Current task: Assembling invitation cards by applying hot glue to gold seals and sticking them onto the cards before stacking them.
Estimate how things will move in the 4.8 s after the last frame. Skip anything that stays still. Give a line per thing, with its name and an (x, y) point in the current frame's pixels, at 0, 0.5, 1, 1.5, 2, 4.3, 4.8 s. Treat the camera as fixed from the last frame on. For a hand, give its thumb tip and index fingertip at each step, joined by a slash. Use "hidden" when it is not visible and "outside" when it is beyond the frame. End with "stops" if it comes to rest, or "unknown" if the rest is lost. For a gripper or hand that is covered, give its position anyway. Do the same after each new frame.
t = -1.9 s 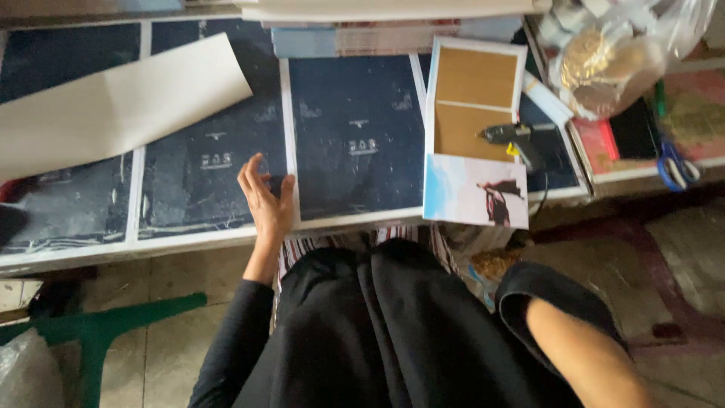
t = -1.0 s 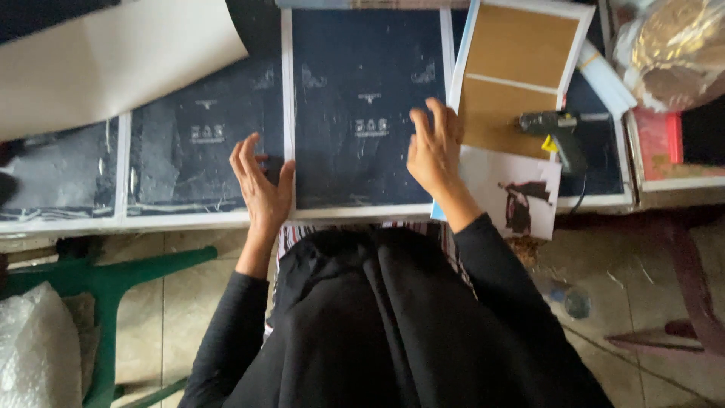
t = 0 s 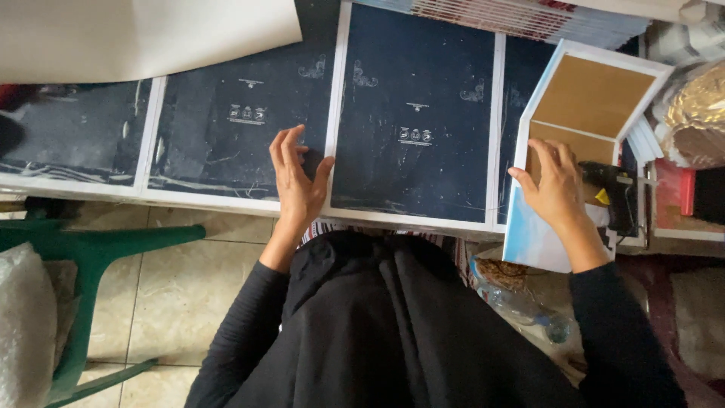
open cardboard invitation cover: (575, 156) (572, 161) (577, 176) (579, 175) (563, 179) (563, 179) (588, 182)
black hot glue gun: (612, 186) (611, 187) (627, 183) (642, 184) (622, 184) hidden (658, 182)
plastic bag of gold seals: (697, 113) (697, 113) (697, 113) (697, 113) (697, 113) (414, 112) (350, 104)
left hand: (331, 158)/(299, 127) (325, 156)/(300, 129) (331, 159)/(307, 125) (334, 159)/(312, 128) (353, 155)/(328, 129) (386, 185)/(334, 126) (376, 172)/(318, 125)
right hand: (512, 170)/(531, 143) (507, 173)/(525, 143) (532, 218)/(532, 213) (540, 224)/(558, 209) (606, 275)/(576, 273) (472, 84)/(496, 74) (524, 156)/(533, 141)

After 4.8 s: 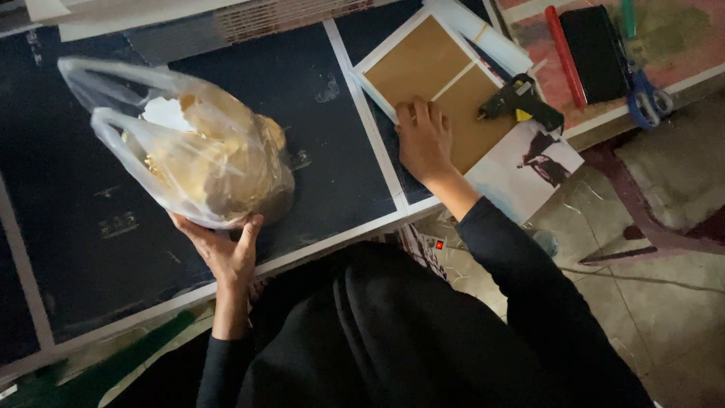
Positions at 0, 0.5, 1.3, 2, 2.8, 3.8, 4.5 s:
open cardboard invitation cover: (473, 119) (505, 100) stops
black hot glue gun: (519, 100) (552, 90) (565, 77) stops
plastic bag of gold seals: (215, 156) (214, 152) (229, 134) (315, 102) (322, 102) (318, 98) (348, 63)
tall stack of gold seals: hidden hidden hidden hidden hidden (288, 130) (370, 53)
left hand: (258, 217)/(170, 206) (261, 215)/(175, 202) (275, 198)/(200, 166) (341, 67)/(280, 30) (265, 133)/(263, 131) (288, 156)/(264, 137) (349, 145)/(305, 98)
right hand: (400, 126)/(399, 109) (434, 90)/(440, 72) (383, 115)/(392, 97) (337, 39)/(352, 49) (394, 108)/(393, 112) (278, 166)/(257, 126) (325, 90)/(363, 43)

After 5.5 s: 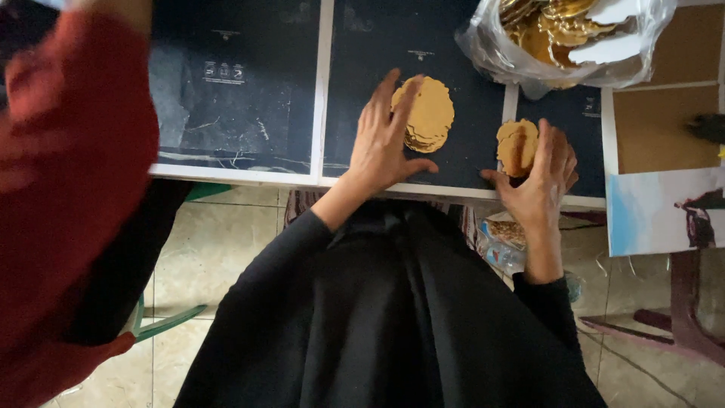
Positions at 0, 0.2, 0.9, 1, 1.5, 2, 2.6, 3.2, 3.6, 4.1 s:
tall stack of gold seals: (424, 113) (432, 89) (422, 61) stops
gold seal: (518, 145) (521, 132) (529, 123) (526, 124) (533, 125) stops
left hand: (435, 169)/(415, 80) (441, 131)/(440, 62) (430, 103)/(405, 30) (428, 102)/(396, 31) (423, 99)/(383, 32) (423, 94)/(383, 31) (416, 87)/(370, 28) (414, 83)/(365, 25) (401, 86)/(356, 32) outside
right hand: (483, 165)/(544, 119) (507, 142)/(545, 115) (511, 133)/(562, 105) (514, 132)/(565, 105) (538, 132)/(589, 114) (522, 170)/(553, 151) (518, 171)/(543, 151) (673, 127)/(659, 113) outside outside

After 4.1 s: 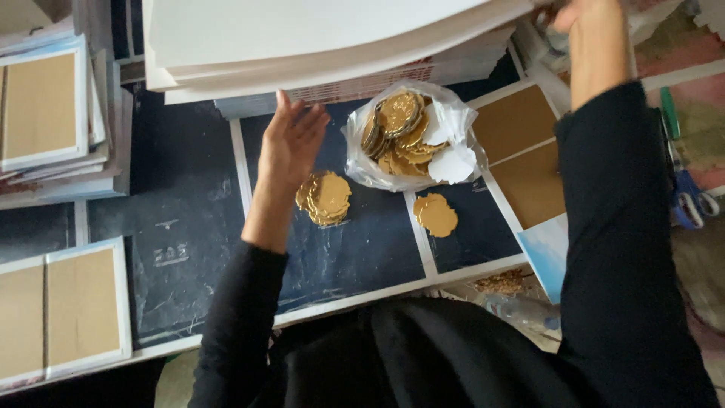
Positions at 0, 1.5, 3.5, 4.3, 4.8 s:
stack of large white sheets: (323, 34) (353, 16) outside outside hidden
gatefold invitation card with couple photo: hidden hidden (359, 26) (359, 26) (355, 58)
left hand: (277, 100)/(304, 99) (261, 31)/(275, 44) outside outside (307, 76)/(283, 25)
right hand: outside outside/(541, 8) outside outside (453, 131)/(458, 96)

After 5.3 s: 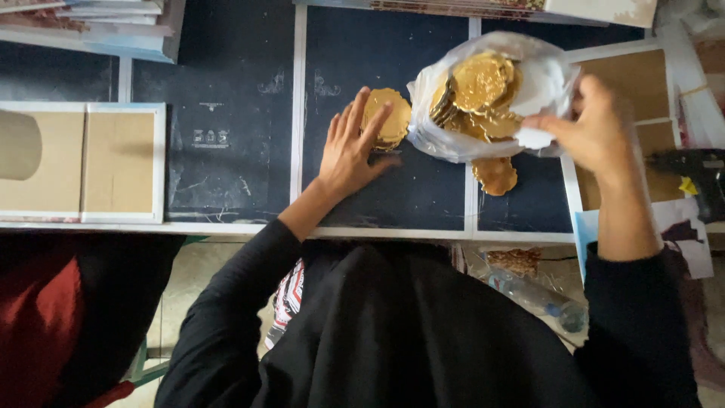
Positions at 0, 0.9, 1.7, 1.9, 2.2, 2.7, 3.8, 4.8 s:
plastic bag of gold seals: (493, 96) (682, 135) (576, 160) stops
tall stack of gold seals: (384, 118) (366, 77) stops
gold seal: (494, 175) (494, 175) (494, 175) (494, 175) (494, 175) (494, 175) (515, 169) (509, 165)
gold seal with orange sheen: hidden hidden hidden hidden hidden hidden (535, 179) (517, 176)
gatefold invitation card with couple photo: (487, 7) hidden (354, 187) (363, 199) (372, 194) (379, 189) stops
left hand: (400, 162)/(388, 103) (408, 24)/(420, 1) (258, 230)/(242, 233) (322, 246)/(323, 241) (351, 249)/(354, 239) (385, 187)/(368, 158) (392, 147)/(372, 127) (392, 149)/(373, 129)
right hand: (533, 121)/(563, 99) outside (425, 218)/(442, 197) (387, 254)/(409, 189) (372, 265)/(393, 194) (374, 263)/(393, 195) (492, 185)/(531, 157) (525, 144)/(511, 138)

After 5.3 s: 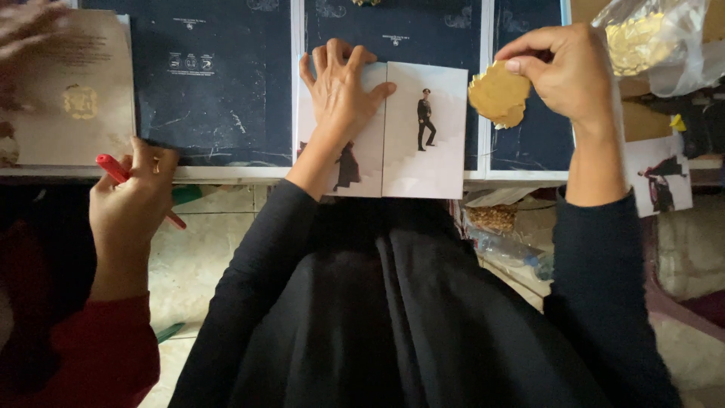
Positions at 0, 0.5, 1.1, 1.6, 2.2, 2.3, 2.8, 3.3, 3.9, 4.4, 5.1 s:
gold seal: (498, 91) (544, 30) (532, 45) (533, 46) (533, 44) (534, 42) (529, 37) (530, 36) (531, 34) stops
right hand: (513, 58)/(501, 54) (539, 60)/(546, 61) (534, 60)/(540, 61) (536, 60)/(542, 62) (535, 61)/(542, 62) (535, 61)/(542, 61) (532, 61)/(538, 61) (531, 59)/(539, 58) (533, 58)/(540, 55) (535, 54)/(546, 53) (539, 57)/(548, 57)

